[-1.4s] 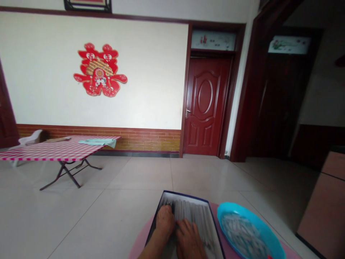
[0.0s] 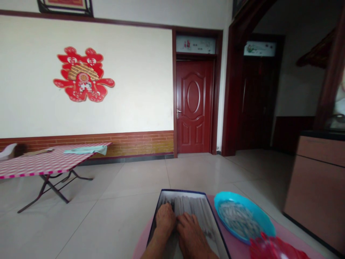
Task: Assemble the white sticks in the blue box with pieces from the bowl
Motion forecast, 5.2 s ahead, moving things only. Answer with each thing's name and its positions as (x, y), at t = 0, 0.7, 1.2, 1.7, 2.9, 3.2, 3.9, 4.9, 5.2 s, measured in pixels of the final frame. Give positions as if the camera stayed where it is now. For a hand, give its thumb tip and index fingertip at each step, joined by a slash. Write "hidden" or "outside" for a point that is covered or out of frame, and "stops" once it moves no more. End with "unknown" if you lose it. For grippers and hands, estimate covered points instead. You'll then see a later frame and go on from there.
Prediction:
right hand: (180, 234)/(175, 232) (179, 232)/(175, 232) (182, 234)/(176, 235) (183, 230)/(175, 225) (182, 236)/(175, 229) (182, 235)/(175, 227) (183, 236)/(173, 218) (191, 224)/(182, 210) (188, 231)/(174, 212)

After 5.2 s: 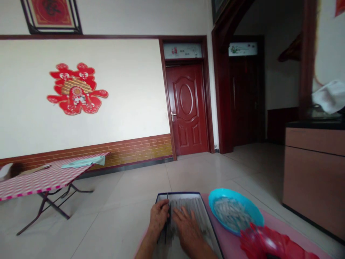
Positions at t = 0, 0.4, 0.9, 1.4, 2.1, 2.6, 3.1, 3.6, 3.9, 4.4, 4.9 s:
thin black pen refill: (168, 201) (165, 206) (165, 203) (165, 202) (163, 201) (162, 200) (164, 201) (166, 200) (169, 200) (178, 219) (178, 223)
translucent white pen barrel: hidden hidden hidden hidden hidden hidden hidden (188, 205) (189, 204) (194, 200) (195, 201)
right hand: (185, 231)/(171, 214) (184, 233)/(172, 219) (187, 234)/(173, 215) (185, 236)/(173, 218) (185, 240)/(174, 217) (181, 233)/(172, 219) (185, 220)/(179, 221) (192, 218)/(185, 214) (191, 214)/(185, 202) (194, 199)/(192, 201) (195, 198)/(194, 198)

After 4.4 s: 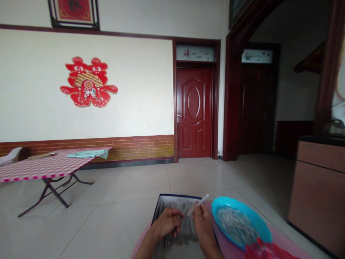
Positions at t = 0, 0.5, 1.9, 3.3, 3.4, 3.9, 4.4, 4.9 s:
thin black pen refill: (179, 222) (179, 227) (179, 211) (178, 202) (179, 202) (180, 208) hidden hidden
translucent white pen barrel: (197, 205) (199, 206) (202, 205) (203, 206) (205, 206) (195, 205) (181, 207) (181, 201)
left hand: (180, 222)/(185, 219) (182, 226)/(187, 225) (179, 220)/(181, 209) (168, 196)/(164, 197) (169, 196)/(166, 197) (180, 204)/(178, 205) (178, 204)/(180, 202) (167, 193)/(170, 194)
right hand: (197, 204)/(195, 205) (199, 203)/(197, 203) (198, 202)/(200, 201) (198, 201)/(196, 204) (199, 201)/(198, 204) (190, 202)/(189, 204) (187, 203)/(184, 206) (197, 198)/(193, 200)

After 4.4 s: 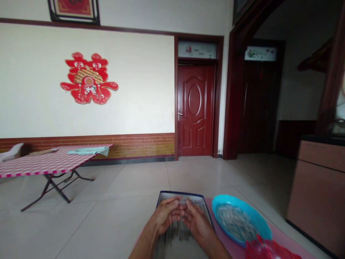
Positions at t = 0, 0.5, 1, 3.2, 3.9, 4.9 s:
translucent white pen barrel: (182, 204) (182, 199) (171, 204) (169, 199) (173, 199) (175, 202)
small pen tip piece: hidden hidden hidden hidden (192, 198) (181, 202)
left hand: (179, 201)/(181, 199) (168, 190)/(171, 191) (168, 190)/(171, 196) (175, 197)/(174, 196) (177, 198)/(177, 197) (181, 202)/(181, 201)
right hand: (188, 201)/(185, 203) (198, 196)/(194, 198) (177, 215)/(176, 213) outside (193, 201)/(194, 200) (185, 200)/(186, 198)

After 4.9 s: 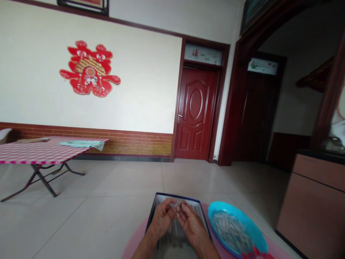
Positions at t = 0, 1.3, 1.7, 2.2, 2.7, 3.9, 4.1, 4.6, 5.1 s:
left hand: (178, 207)/(177, 205) (177, 210)/(181, 208) (177, 211)/(179, 212) (177, 210)/(178, 216) stops

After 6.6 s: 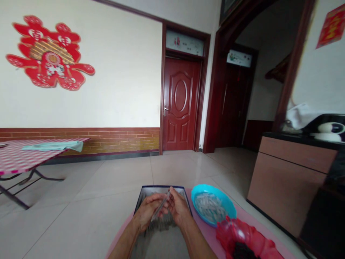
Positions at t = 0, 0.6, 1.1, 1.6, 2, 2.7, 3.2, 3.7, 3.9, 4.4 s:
translucent white pen barrel: (161, 206) (154, 195) (160, 193) (163, 199) (159, 197) (160, 200) (161, 199) (163, 201) stops
small pen tip piece: (169, 192) (148, 180) (163, 185) (168, 193) (165, 191) hidden hidden hidden hidden hidden
translucent pen cap: hidden hidden hidden hidden (182, 188) (171, 193) (168, 195) stops
left hand: (165, 199)/(167, 197) (157, 190)/(158, 194) (162, 194)/(163, 200) (164, 199)/(168, 195) (163, 197)/(167, 193) (165, 199)/(170, 194) (165, 199)/(169, 199) (166, 197)/(166, 210) (167, 197)/(163, 211) (167, 200)/(168, 211)
right hand: (171, 186)/(170, 192) (166, 190)/(164, 196) (205, 193)/(200, 191) (215, 199)/(214, 200) (182, 186)/(180, 186) (173, 190)/(173, 189) (170, 192)/(169, 190) (169, 191)/(167, 189) (169, 192)/(166, 191) (170, 194)/(167, 193)

